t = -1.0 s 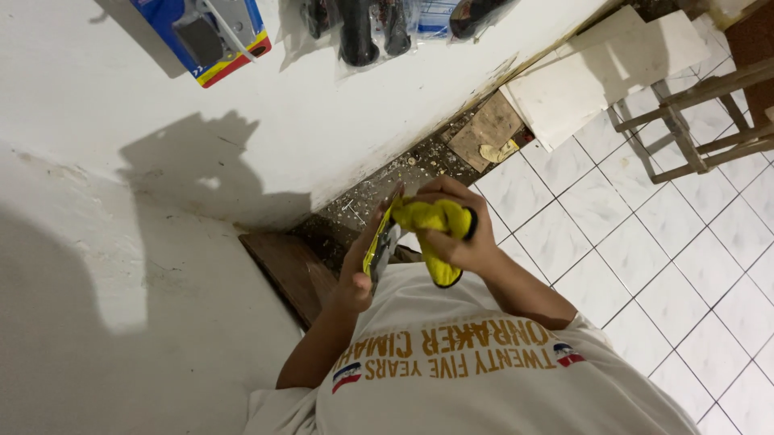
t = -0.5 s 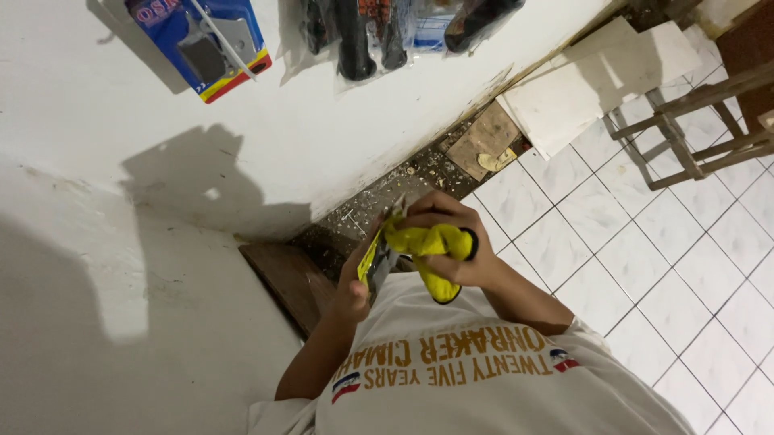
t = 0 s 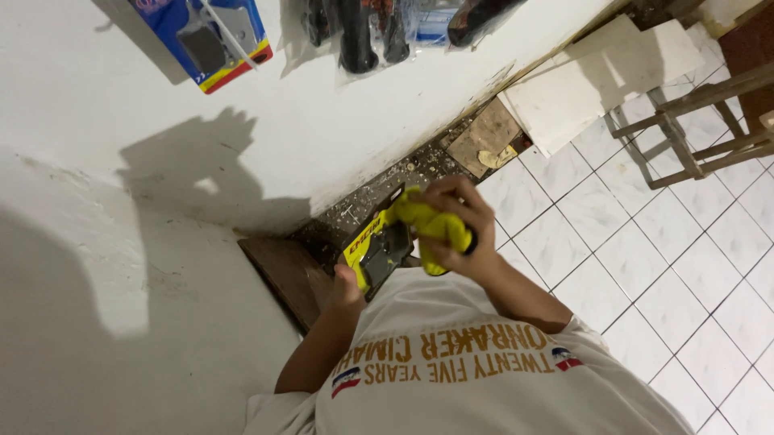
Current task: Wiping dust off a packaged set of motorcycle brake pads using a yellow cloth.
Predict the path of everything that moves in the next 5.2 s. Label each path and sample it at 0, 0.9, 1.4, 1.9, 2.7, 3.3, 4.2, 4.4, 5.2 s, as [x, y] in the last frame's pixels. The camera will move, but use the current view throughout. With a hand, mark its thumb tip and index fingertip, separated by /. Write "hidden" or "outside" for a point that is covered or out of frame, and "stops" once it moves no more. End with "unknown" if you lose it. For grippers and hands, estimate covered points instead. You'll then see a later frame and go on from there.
yellow and black brake pad package: [377, 247] [384, 254] [389, 252] [388, 240] [389, 239] [389, 233] [344, 225] [360, 228] [350, 219]
yellow cloth: [435, 230] [443, 245] [431, 247] [405, 291] [407, 276] [406, 263] [411, 280] [398, 289] [410, 277]
left hand: [336, 271]/[377, 228] [358, 270]/[388, 226] [360, 265]/[398, 230] [361, 228]/[395, 225] [368, 227]/[412, 236] [356, 220]/[409, 229] [302, 237]/[349, 183] [322, 232]/[376, 191] [309, 235]/[350, 182]
right hand: [422, 249]/[413, 206] [433, 249]/[418, 217] [415, 273]/[404, 229] [396, 294]/[380, 272] [400, 293]/[383, 268] [397, 280]/[385, 248] [397, 292]/[380, 268] [394, 298]/[376, 276] [403, 293]/[383, 270]

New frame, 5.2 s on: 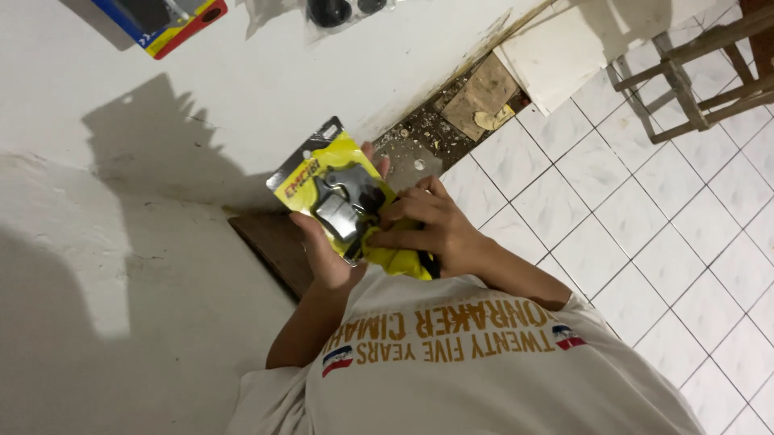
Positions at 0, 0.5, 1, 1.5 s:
yellow and black brake pad package: [335, 193] [341, 197] [356, 210] [347, 207]
yellow cloth: [399, 254] [432, 211] [433, 220] [430, 232]
left hand: [290, 211]/[334, 153] [320, 232]/[335, 181] [317, 222]/[334, 200] [308, 222]/[347, 190]
right hand: [393, 271]/[371, 247] [411, 225]/[407, 190] [418, 231]/[409, 197] [421, 243]/[410, 208]

